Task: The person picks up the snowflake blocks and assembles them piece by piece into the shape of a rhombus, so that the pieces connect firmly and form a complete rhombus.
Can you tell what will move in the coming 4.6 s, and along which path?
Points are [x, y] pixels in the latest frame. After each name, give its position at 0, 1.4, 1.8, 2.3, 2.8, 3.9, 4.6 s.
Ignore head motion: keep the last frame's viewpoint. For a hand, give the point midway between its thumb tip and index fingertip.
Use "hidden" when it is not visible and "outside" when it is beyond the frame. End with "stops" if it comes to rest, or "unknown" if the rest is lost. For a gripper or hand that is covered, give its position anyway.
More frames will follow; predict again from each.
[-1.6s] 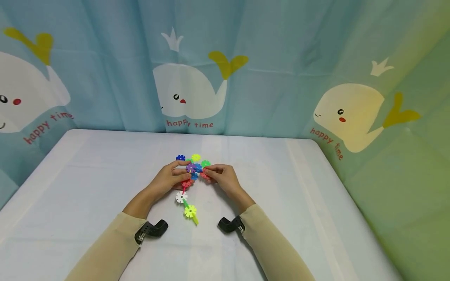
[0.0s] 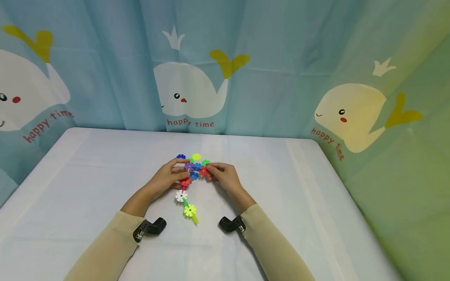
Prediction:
green snowflake block: [206, 162] [209, 163] [209, 163] [209, 168] stops

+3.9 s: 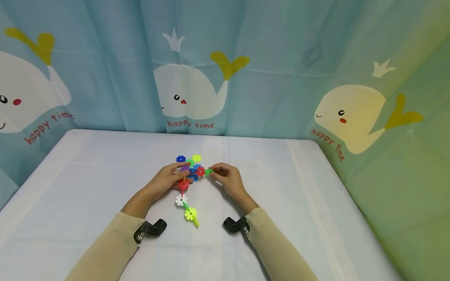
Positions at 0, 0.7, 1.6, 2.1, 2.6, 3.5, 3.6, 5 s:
multicolored snowflake block chain: [184, 187] [184, 187] [183, 188] [180, 185] [177, 180] [176, 185] stops
red snowflake block: [200, 172] [200, 173] [200, 173] [195, 167] [187, 161] [186, 166] stops
green snowflake block: [208, 173] [208, 173] [207, 172] [203, 167] [195, 158] [193, 163] stops
left hand: [198, 167] [198, 167] [198, 168] [194, 164] [187, 160] [189, 164] [190, 163] [195, 165]
right hand: [219, 172] [218, 173] [217, 172] [216, 171] [210, 166] [214, 167] [215, 166] [213, 163]

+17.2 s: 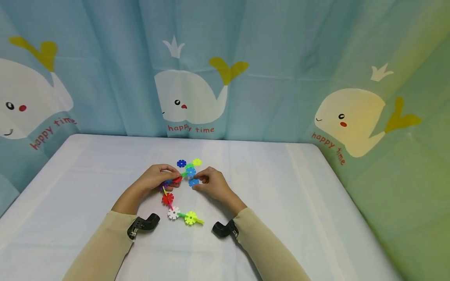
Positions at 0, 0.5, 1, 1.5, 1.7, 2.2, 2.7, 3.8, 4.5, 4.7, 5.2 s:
multicolored snowflake block chain: [169, 198] [175, 195] [178, 200] [178, 203] [178, 204] [178, 204] [179, 205] stops
green snowflake block: [185, 176] [183, 170] [184, 175] [183, 178] [185, 179] hidden hidden hidden [177, 182] stops
light blue snowflake block: [191, 173] [189, 166] [188, 171] [188, 174] [190, 173] [191, 173] [192, 175] [191, 176] [181, 176] stops
light blue snowflake block: [194, 182] [207, 168] [203, 171] [201, 172] [200, 172] [199, 173] [199, 173] [197, 175] [188, 173] stops
left hand: [187, 174] [188, 169] [193, 168] [196, 171] [196, 171] [198, 173] [199, 174] [199, 174] [190, 174] stops
right hand: [202, 183] [216, 167] [213, 168] [212, 172] [210, 172] [210, 173] [209, 174] [207, 174] [213, 167] [212, 163] [206, 162]

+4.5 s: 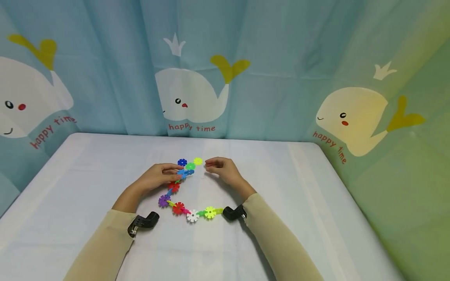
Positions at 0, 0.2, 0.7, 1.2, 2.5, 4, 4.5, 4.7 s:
multicolored snowflake block chain: [177, 206] [177, 206] [177, 206] [177, 206] [178, 205] [187, 208] stops
red snowflake block: [174, 187] [174, 188] [174, 187] [174, 187] [175, 187] [181, 194] stops
neon yellow snowflake block: [198, 162] [198, 162] [198, 161] [199, 163] [211, 172] [202, 171] stops

